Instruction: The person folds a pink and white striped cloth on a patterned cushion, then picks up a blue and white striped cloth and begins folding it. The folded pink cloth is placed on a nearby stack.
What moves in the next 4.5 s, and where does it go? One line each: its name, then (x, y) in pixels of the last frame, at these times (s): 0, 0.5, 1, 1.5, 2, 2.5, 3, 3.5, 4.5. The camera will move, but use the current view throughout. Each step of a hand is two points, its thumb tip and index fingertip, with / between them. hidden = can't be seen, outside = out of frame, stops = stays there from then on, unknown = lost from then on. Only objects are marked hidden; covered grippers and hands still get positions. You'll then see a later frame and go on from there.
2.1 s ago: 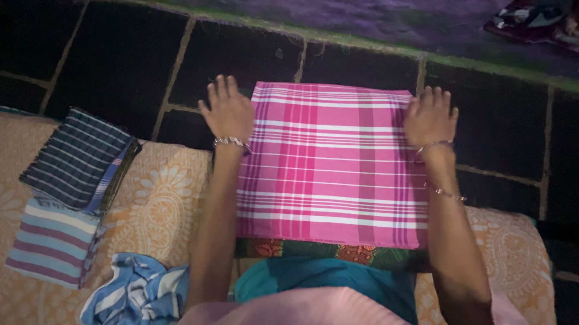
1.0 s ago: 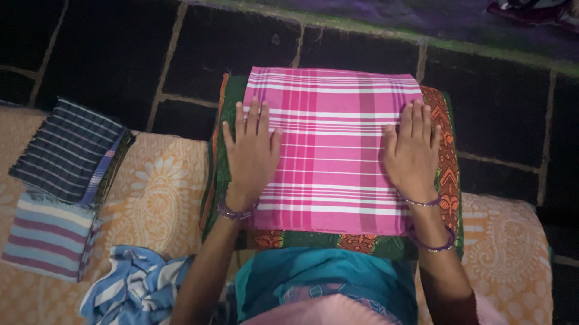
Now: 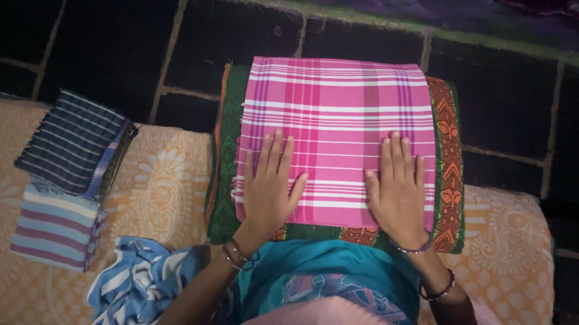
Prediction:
pink and white striped cloth: (335, 142) (335, 142) (335, 142) (335, 142) (335, 142) (335, 145) (336, 120) (356, 42) (336, 125)
left hand: (305, 175)/(289, 136) (267, 170)/(253, 135) (330, 129)/(326, 105) (295, 126)/(281, 97) (263, 116)/(242, 94) (259, 97)/(253, 119) (252, 56)/(252, 61) (246, 64)/(247, 71) (257, 107)/(243, 115)
right hand: (369, 171)/(388, 139) (410, 162)/(435, 133) (331, 131)/(341, 100) (372, 125)/(389, 98) (411, 120)/(429, 100) (417, 113)/(423, 120) (445, 72)/(455, 59) (470, 81)/(490, 57) (425, 115)/(437, 103)

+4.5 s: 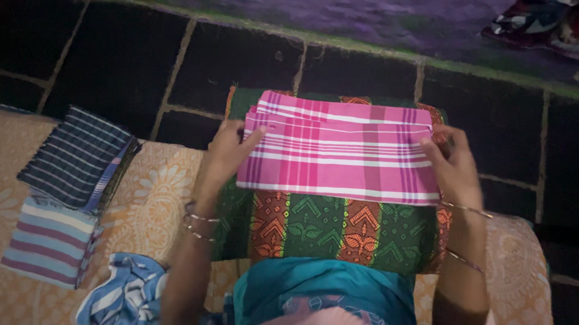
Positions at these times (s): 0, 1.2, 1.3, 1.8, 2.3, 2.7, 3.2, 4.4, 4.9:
pink and white striped cloth: (339, 149) (347, 136) (346, 132) (346, 132) (346, 132) (346, 132) (346, 132) (346, 132) (363, 118)
left hand: (262, 129)/(248, 136) (289, 91)/(282, 63) (320, 112)/(318, 83) (307, 127)/(311, 101) (272, 116)/(269, 88) (335, 109)/(335, 92) (293, 104)/(293, 93) (319, 164)/(336, 137) (260, 111)/(256, 100)
right hand: (425, 141)/(437, 129) (422, 108)/(429, 92) (375, 116)/(387, 92) (370, 141)/(382, 115) (409, 138)/(428, 115) (344, 114)/(348, 95) (382, 110)/(386, 99) (351, 178)/(350, 138) (464, 129)/(463, 117)

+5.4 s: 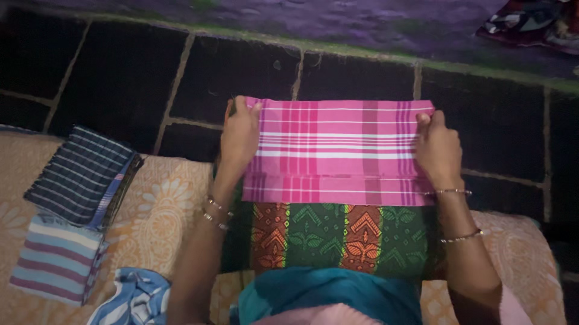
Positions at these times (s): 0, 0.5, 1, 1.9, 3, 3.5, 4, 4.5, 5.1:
left hand: (259, 99)/(246, 100) (303, 136)/(295, 102) (319, 128)/(317, 105) (266, 122)/(259, 106) (319, 165)/(315, 134) (309, 163)/(318, 155) (321, 166)/(324, 157) (317, 153)/(319, 145) (301, 144)/(303, 138)
right hand: (424, 114)/(426, 127) (380, 141)/(398, 112) (337, 131)/(347, 108) (392, 125)/(410, 109) (348, 156)/(368, 125) (339, 160)/(338, 151) (342, 163)/(336, 156) stops

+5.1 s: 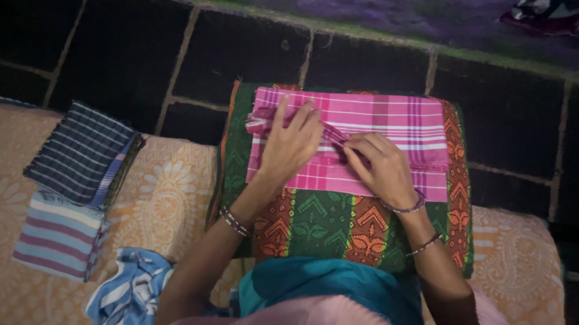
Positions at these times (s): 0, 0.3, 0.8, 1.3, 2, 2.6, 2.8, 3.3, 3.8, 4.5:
left hand: (310, 131)/(312, 126) (298, 131)/(301, 119) (301, 129)/(302, 122) (284, 127)/(287, 122) (275, 148)/(294, 135) (334, 153)/(336, 136) (328, 147)/(334, 132) (286, 139)/(297, 119) (273, 130)/(275, 118) (257, 158)/(255, 149)
right hand: (348, 152)/(350, 146) (349, 152)/(351, 146) (348, 150)/(349, 145) (350, 151)/(351, 145) (347, 152)/(351, 147) (345, 155)/(348, 143) (347, 151)/(350, 143) (346, 149)/(351, 143) (345, 154)/(352, 147) (336, 156)/(333, 143)

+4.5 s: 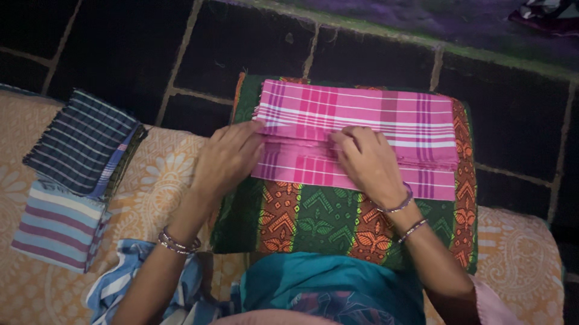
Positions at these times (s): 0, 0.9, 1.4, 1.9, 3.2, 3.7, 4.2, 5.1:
pink and white striped cloth: (355, 139) (356, 136) (352, 132) (352, 132) (352, 132) (352, 132) (352, 130) (365, 129)
left hand: (260, 148)/(258, 140) (331, 107)/(329, 80) (322, 118)/(318, 86) (320, 119)/(311, 87) (307, 96)/(303, 71) (284, 93)/(279, 71) (274, 92)/(259, 76) (313, 79)/(308, 73)
right hand: (339, 149)/(337, 136) (324, 170)/(311, 152) (355, 123)/(374, 92) (414, 132)/(436, 105) (399, 105)/(419, 83) (415, 106)/(433, 89) (437, 103)/(461, 93) (343, 111)/(336, 90)

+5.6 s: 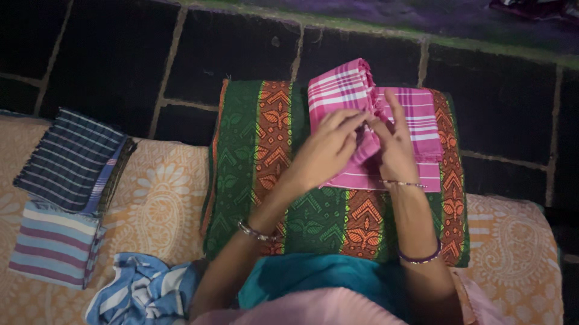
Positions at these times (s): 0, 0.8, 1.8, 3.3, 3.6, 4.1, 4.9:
pink and white striped cloth: (369, 132) (355, 133) (340, 132) (338, 143) stops
left hand: (352, 134)/(368, 110) (275, 86)/(289, 76) (277, 123)/(298, 106) (339, 126)/(335, 98) (316, 133)/(307, 104) (279, 124)/(270, 99) (253, 120)/(240, 103)
right hand: (368, 121)/(386, 90) (335, 147)/(339, 106) (433, 127)/(408, 101) (338, 128)/(343, 98) (352, 134)/(360, 106) (394, 123)/(405, 99) (412, 113)/(443, 94)

